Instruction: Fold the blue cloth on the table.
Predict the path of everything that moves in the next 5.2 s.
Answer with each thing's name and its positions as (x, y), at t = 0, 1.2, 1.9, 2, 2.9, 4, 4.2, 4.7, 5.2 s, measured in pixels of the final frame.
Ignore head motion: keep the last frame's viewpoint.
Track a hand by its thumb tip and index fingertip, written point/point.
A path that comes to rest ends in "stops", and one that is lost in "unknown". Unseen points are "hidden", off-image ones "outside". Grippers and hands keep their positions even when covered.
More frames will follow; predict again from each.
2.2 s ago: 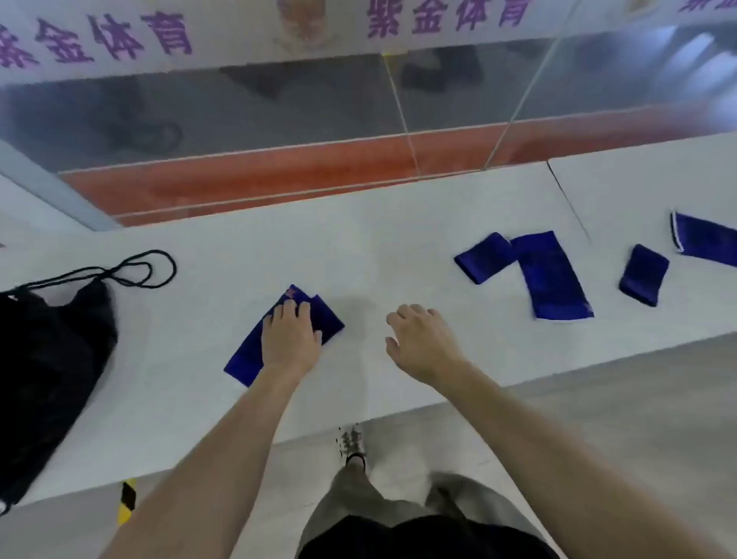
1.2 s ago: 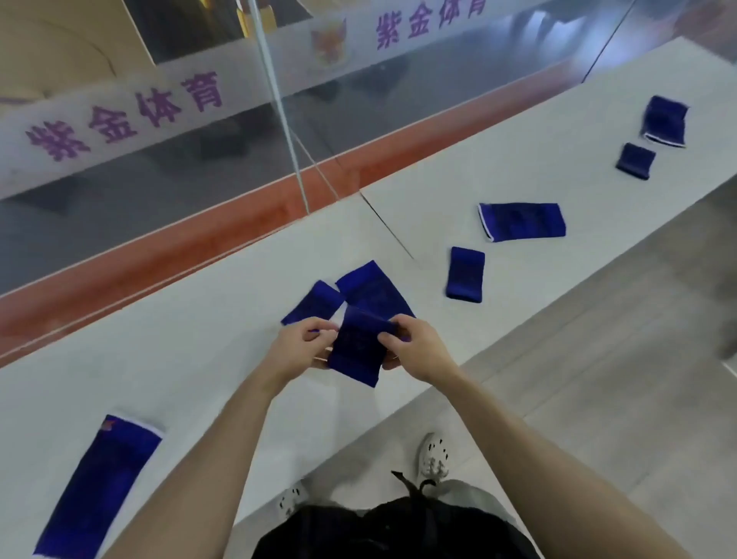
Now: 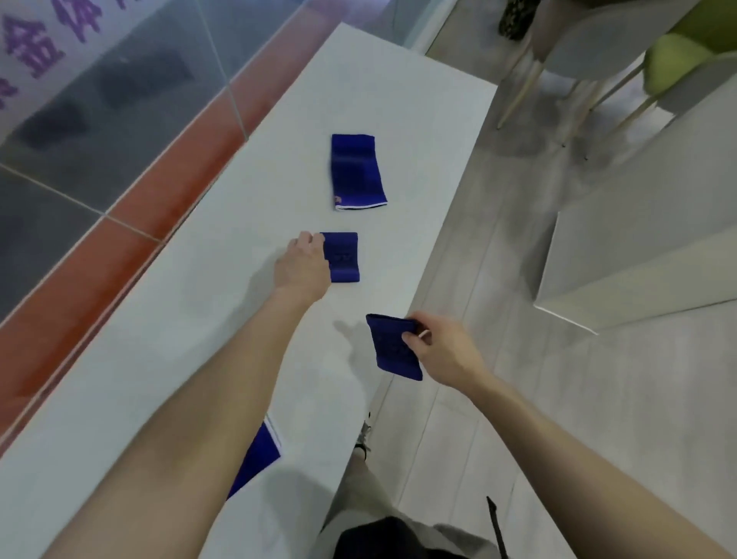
small blue wristband: (395, 346) (389, 302) (261, 461) (241, 481) outside hidden hidden hidden hidden
small blue wristband: (340, 257) (377, 302) (260, 441) (245, 454) outside outside outside hidden hidden
left hand: (320, 262)/(317, 244) (362, 290)/(372, 284) (238, 467)/(238, 443) (216, 504)/(218, 480) outside unknown
right hand: (410, 332)/(401, 329) (385, 279)/(392, 293) (246, 435)/(253, 430) (246, 458)/(247, 423) outside unknown

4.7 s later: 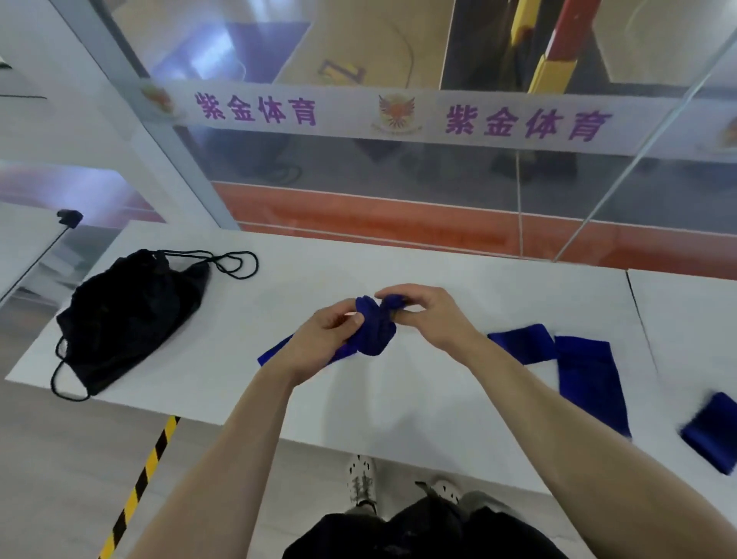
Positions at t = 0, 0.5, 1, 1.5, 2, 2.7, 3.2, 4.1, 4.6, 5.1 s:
small blue wristband: (373, 325) (352, 300) (375, 299) (389, 307) (402, 297) (399, 305) (399, 310) (396, 306) (384, 323) (291, 308)
small blue wristband: (375, 323) (352, 300) (375, 299) (389, 307) (402, 297) (399, 305) (399, 310) (396, 306) (384, 323) (291, 308)
left hand: (357, 316)/(374, 315) (348, 287)/(364, 291) (357, 286)/(369, 282) (363, 282)/(372, 287) (378, 278)/(376, 280) (379, 292)/(365, 290) (387, 305)/(376, 309) (385, 299)/(386, 299) (369, 322)/(369, 309) (279, 314)/(276, 305)
right hand: (391, 316)/(381, 299) (374, 299)/(369, 282) (389, 299)/(403, 272) (403, 308)/(409, 307) (417, 296)/(425, 300) (416, 304)/(428, 312) (416, 311)/(423, 308) (414, 304)/(404, 308) (382, 311)/(386, 310) (323, 326)/(331, 314)

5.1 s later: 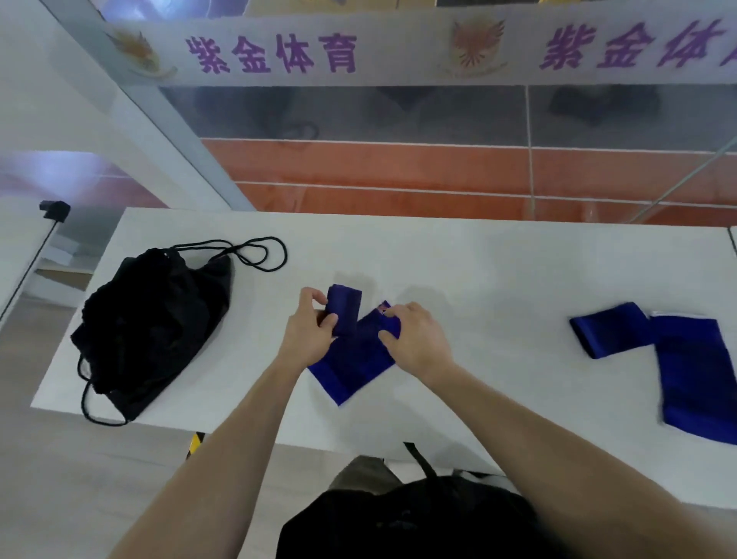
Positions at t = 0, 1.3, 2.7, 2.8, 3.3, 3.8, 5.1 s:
long blue sleeve with white trim: (356, 356) (410, 366) outside outside outside (691, 381) (710, 377)
left hand: (327, 316)/(322, 305) (431, 337)/(442, 304) outside outside (686, 372)/(691, 348) (651, 335)/(652, 314) (655, 336)/(653, 341)
right hand: (383, 328)/(388, 312) (491, 397)/(501, 365) outside outside outside outside outside

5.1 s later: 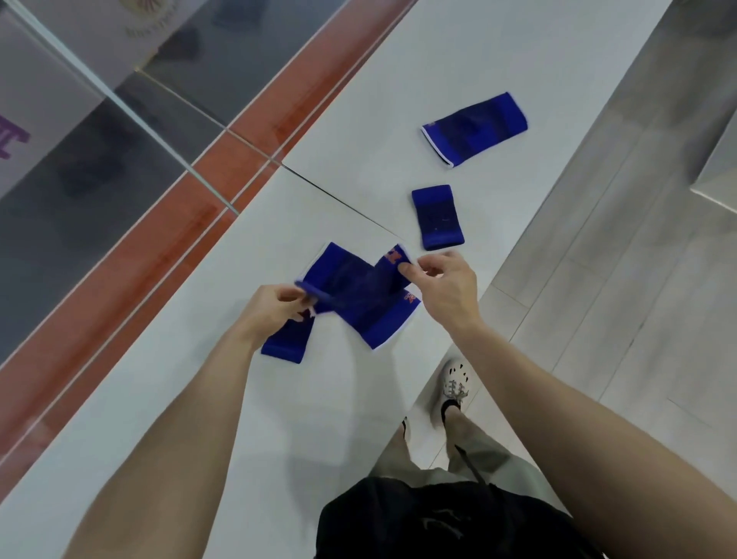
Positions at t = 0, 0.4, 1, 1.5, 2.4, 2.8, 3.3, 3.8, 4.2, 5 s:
long blue sleeve with white trim: (359, 290) (357, 293) (361, 296) (357, 300) (385, 325) (359, 387) (326, 458) (298, 473) (289, 482) (303, 463)
long blue sleeve with white trim: (358, 295) (358, 295) (358, 295) (364, 289) (427, 338) (395, 414) (341, 508) (305, 518) (293, 518) (303, 471)
left hand: (311, 300)/(316, 303) (306, 263)/(303, 264) (313, 258)/(305, 261) (312, 274)/(304, 266) (348, 345)/(341, 343) (314, 419)/(312, 426) (279, 499)/(264, 524) (309, 488)/(286, 524) (292, 506)/(267, 497) (291, 499)/(278, 499)
right hand: (405, 261)/(410, 272) (407, 313)/(405, 316) (411, 315)/(409, 315) (412, 316)/(418, 303) (427, 282)/(416, 275) (403, 328)/(385, 319) (357, 392)/(353, 389) (310, 464)/(321, 463) (310, 474)/(286, 470) (315, 445)/(310, 397)

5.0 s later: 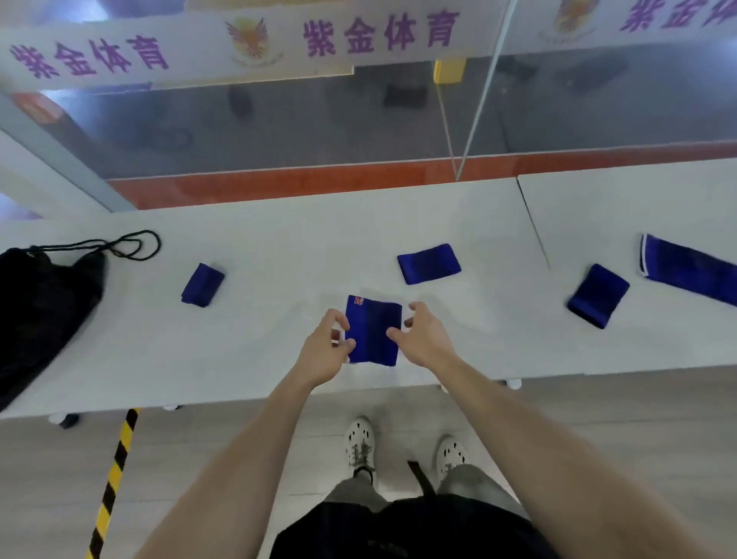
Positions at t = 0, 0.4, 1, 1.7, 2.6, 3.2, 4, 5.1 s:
small blue wristband: (428, 264) (428, 264) (462, 287) (596, 300) (596, 296) (594, 295) (526, 273) (462, 251)
small blue wristband: (598, 296) (598, 296) (598, 296) (598, 296) (591, 297) (589, 297) (521, 274) (460, 251)
left hand: (348, 341)/(345, 330) (386, 293)/(385, 291) (467, 293)/(460, 279) (572, 306)/(568, 307) (562, 309)/(563, 310) (565, 299)/(554, 296) (500, 276)/(497, 266) (448, 261)/(448, 241)
right hand: (390, 328)/(409, 305) (461, 339)/(468, 333) (568, 317)/(570, 313) (624, 306)/(621, 302) (614, 286)/(617, 288) (615, 291)/(614, 281) (524, 258)/(521, 260) (468, 251)/(472, 258)

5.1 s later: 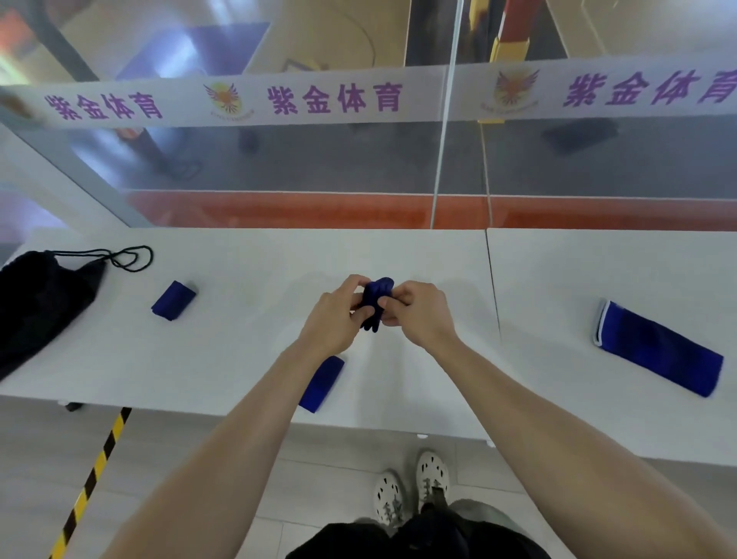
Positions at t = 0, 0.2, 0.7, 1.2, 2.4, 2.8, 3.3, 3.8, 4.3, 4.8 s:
small blue wristband: (174, 300) (174, 300) (174, 300) (174, 300) (188, 308) (190, 304) (189, 304) (179, 301) stops
small blue wristband: (174, 300) (174, 300) (174, 300) (174, 300) (188, 308) (190, 304) (189, 304) (179, 301) stops
long blue sleeve with white trim: (322, 384) (322, 384) (322, 384) (322, 384) (322, 384) (322, 384) (322, 384) (322, 384) (313, 374) (269, 326)
long blue sleeve with white trim: (322, 384) (322, 384) (322, 384) (322, 384) (322, 384) (322, 384) (322, 384) (322, 384) (313, 374) (269, 326)
small blue wristband: (375, 301) (360, 289) (296, 290) (209, 300) stops
small blue wristband: (375, 301) (360, 289) (295, 289) (206, 299) stops
left hand: (367, 309)/(370, 289) (360, 302)/(352, 277) (272, 291)/(279, 278) (200, 300)/(196, 292) (177, 327)/(183, 308) (181, 326)/(184, 304) (176, 325)/(185, 301) (225, 310)/(232, 299) (292, 410)/(307, 384) (259, 345)/(268, 322)
right hand: (387, 301)/(390, 309) (371, 290)/(372, 294) (300, 293)/(299, 283) (206, 315)/(215, 294) (192, 334)/(204, 302) (192, 337)/(204, 302) (198, 336)/(205, 304) (278, 326)/(279, 319) (328, 403)/(330, 372) (294, 361)/(300, 337)

